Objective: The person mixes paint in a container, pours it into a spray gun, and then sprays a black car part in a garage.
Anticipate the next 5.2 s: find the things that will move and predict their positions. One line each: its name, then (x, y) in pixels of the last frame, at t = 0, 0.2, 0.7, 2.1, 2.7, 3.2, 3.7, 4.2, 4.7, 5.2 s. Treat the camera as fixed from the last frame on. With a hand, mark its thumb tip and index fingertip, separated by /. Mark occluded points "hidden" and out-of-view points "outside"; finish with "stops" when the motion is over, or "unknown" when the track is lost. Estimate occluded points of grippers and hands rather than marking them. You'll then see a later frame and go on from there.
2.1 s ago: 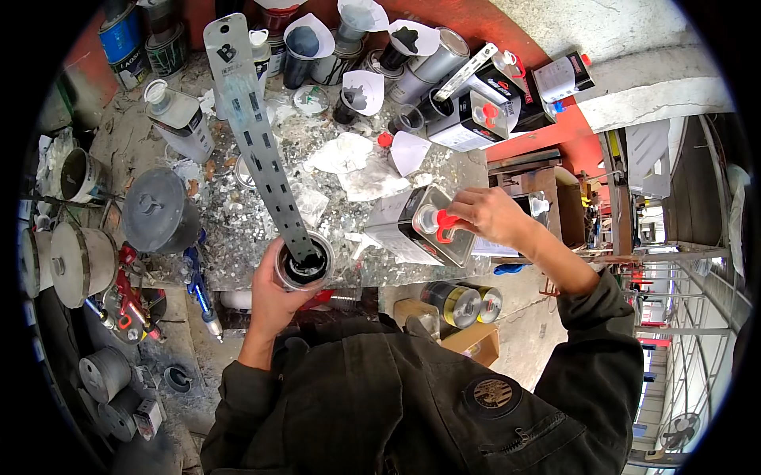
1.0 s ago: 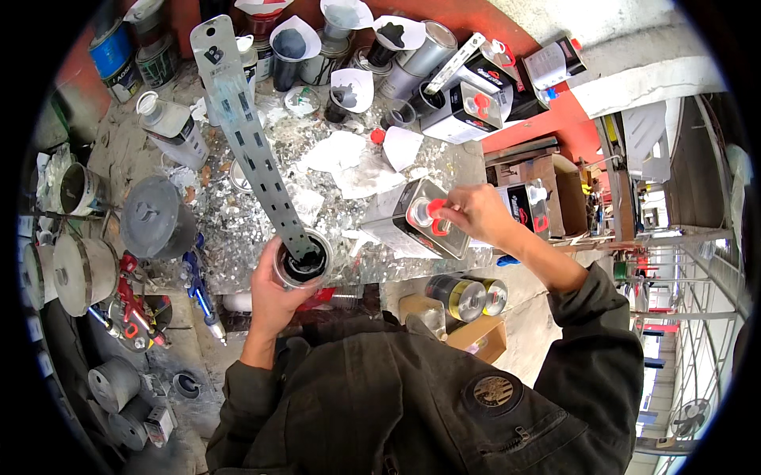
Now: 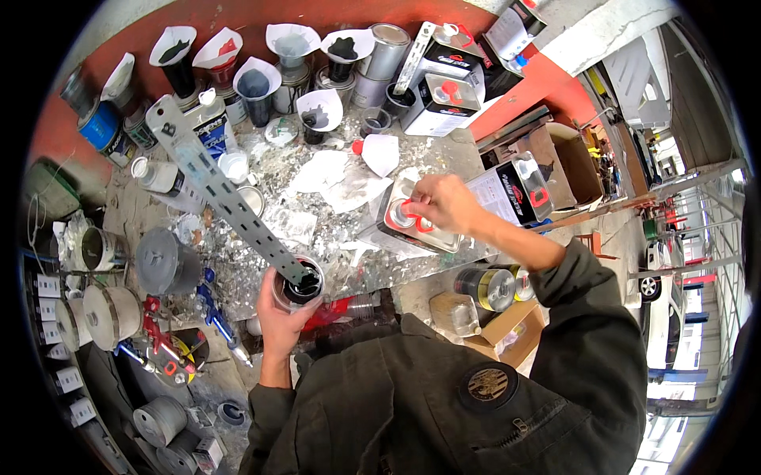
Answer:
clear mixing cup of black paint: (298, 283) (303, 285) (299, 288) (221, 398) (202, 391) (193, 407) (194, 406) (192, 403) (197, 399) (199, 406)
perforated metal mixing stick: (220, 192) (222, 194) (223, 201) (140, 372) (126, 373) (121, 396) (118, 396) (118, 396) (121, 386) (123, 400)
rectangular metal can with red handle: (410, 220) (408, 212) (424, 200) (445, 149) stops
red can cap: (408, 208) (410, 209) (428, 194) (456, 131) stops
blue spray gun with gray cup: (202, 293) (202, 293) (202, 293) (198, 304) (200, 299) (190, 303) (186, 304) (189, 304) (185, 308) (195, 304)
round gray spray cup lid: (157, 260) (157, 260) (157, 260) (152, 273) (152, 275) (159, 260) (159, 261) (157, 263) (157, 264) (153, 273)
left hand: (320, 300)/(292, 261) (320, 300)/(293, 263) (314, 308)/(282, 268) (257, 395)/(217, 375) (239, 388)/(201, 371) (228, 398)/(191, 383) (230, 399)/(190, 382) (228, 397)/(190, 382) (232, 393)/(194, 378) (234, 399)/(196, 386)
right hand: (406, 211)/(418, 200) (416, 238)/(419, 184) (449, 218)/(435, 178) (181, 294)/(142, 267) (181, 292)/(142, 258) (170, 285)/(156, 225) (176, 284)/(153, 229) (172, 284)/(150, 233) (185, 283)/(141, 257) (185, 286)/(139, 278)

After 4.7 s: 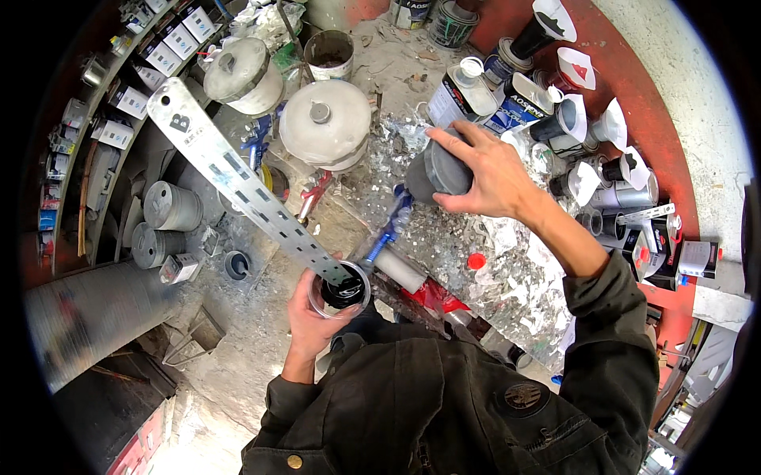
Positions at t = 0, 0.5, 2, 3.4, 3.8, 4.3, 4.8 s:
clear mixing cup of black paint: (340, 291) (338, 299) (551, 325) stops
perforated metal mixing stick: (244, 188) (229, 202) (598, 343) stops
blue spray gun with gray cup: (402, 205) (420, 216) (514, 260) (432, 220) (438, 221) (483, 313) (519, 318)
round gray spray cup lid: (449, 163) (437, 162) (539, 215) (470, 170) (466, 173) (476, 293) (523, 279)
left hand: (361, 308)/(332, 258) (361, 315)/(329, 267) (538, 332)/(558, 312) (458, 199)/(473, 134) (449, 206)/(473, 147) (455, 324)/(503, 304) (533, 295)/(545, 259)
right hand: (442, 198)/(428, 132) (438, 200)/(407, 142) (585, 341)/(579, 345) (412, 245)/(435, 214) (400, 236)/(420, 212) (438, 310)/(448, 283) (464, 320)/(487, 298)

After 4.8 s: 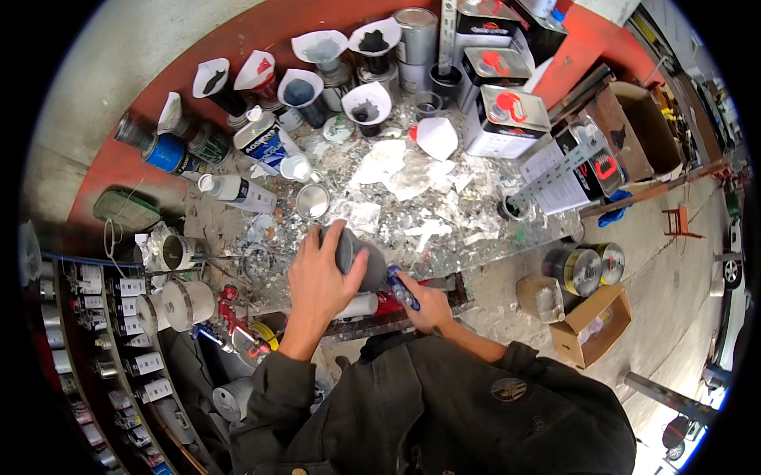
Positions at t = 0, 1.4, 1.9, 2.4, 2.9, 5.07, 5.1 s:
blue spray gun with gray cup: (391, 277) (391, 328) outside outside outside outside outside
round gray spray cup lid: (345, 255) (376, 244) hidden hidden hidden hidden hidden
left hand: (363, 256)/(340, 224) (359, 384)/(354, 380) (409, 441)/(410, 439) (388, 458)/(391, 455) outside outside outside/(352, 470)
right hand: (406, 301)/(399, 271) (395, 338)/(388, 328) (284, 466)/(283, 462) outside outside outside outside

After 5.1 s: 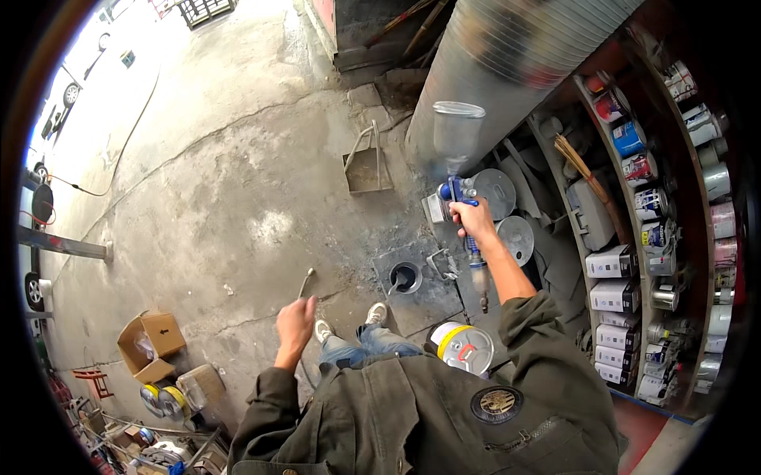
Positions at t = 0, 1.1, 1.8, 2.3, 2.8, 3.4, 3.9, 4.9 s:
blue spray gun with gray cup: (455, 188) (469, 181) (483, 204) (489, 235) (500, 235) (495, 212) (488, 263) outside
left hand: (315, 299)/(307, 312) (276, 369)/(283, 379) (274, 373)/(280, 382) (277, 376)/(283, 384) (285, 392)/(290, 399) (285, 390)/(291, 397) (271, 379)/(272, 387) (361, 336)/(356, 334)
right hand: (452, 206)/(453, 211) (467, 196)/(468, 202) (479, 217)/(481, 223) (494, 255)/(495, 241) (507, 248)/(506, 234) (503, 234)/(497, 214) (482, 280)/(501, 269) outside

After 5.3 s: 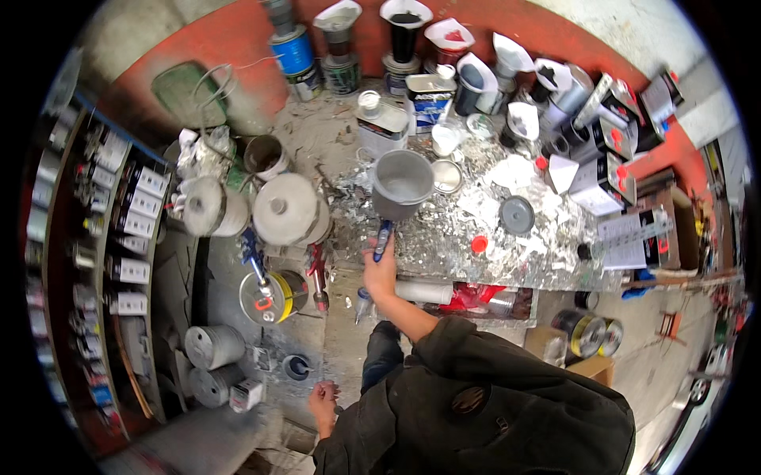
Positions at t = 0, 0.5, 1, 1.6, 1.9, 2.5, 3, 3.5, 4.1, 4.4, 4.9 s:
clear mixing cup of black paint: (586, 252) (586, 252) (586, 252) (586, 254) (581, 257) (527, 292) (472, 308) (490, 314) (533, 357) (554, 358) (595, 362)
perforated metal mixing stick: (630, 237) (630, 237) (630, 237) (635, 240) (640, 256) (603, 300) (545, 312) (570, 297) (580, 320) (592, 321) (612, 352)
left hand: (328, 383)/(331, 384) (363, 321)/(363, 323) (545, 279)/(549, 255) (582, 269)/(586, 242) (578, 273)/(580, 245) (525, 308)/(526, 274) (475, 323)/(475, 286) (490, 328)/(493, 291) (522, 370)/(538, 345) (542, 367)/(559, 345) (594, 372)/(599, 346)
right hand: (366, 251)/(390, 232) (407, 272)/(418, 248) (604, 279)/(601, 277) (611, 250)/(613, 257) (612, 261)/(614, 262) (559, 303)/(560, 294) (521, 327)/(526, 314) (538, 321)/(544, 314) (582, 364)/(583, 358) (570, 407)/(568, 405) (563, 404)/(565, 401)

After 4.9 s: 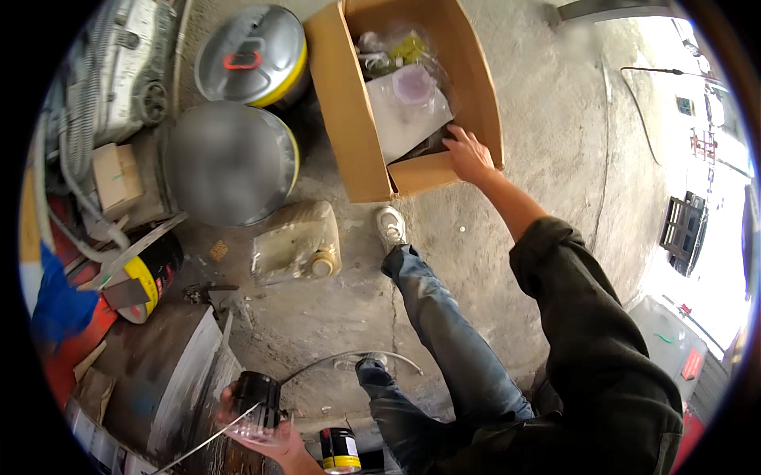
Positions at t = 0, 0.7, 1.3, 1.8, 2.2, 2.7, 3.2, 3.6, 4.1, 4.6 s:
clear mixing cup of black paint: (257, 406) (268, 419) outside outside outside outside outside outside outside outside
perforated metal mixing stick: (208, 441) (214, 456) outside outside outside outside outside outside outside outside
white paper cone strainer: (413, 85) (428, 83) outside outside outside stops
left hand: (283, 423)/(216, 402) (293, 429)/(221, 418) outside outside outside outside outside outside outside outside
right hand: (452, 154)/(446, 143) (449, 110)/(448, 94) outside outside outside outside outside outside outside outside

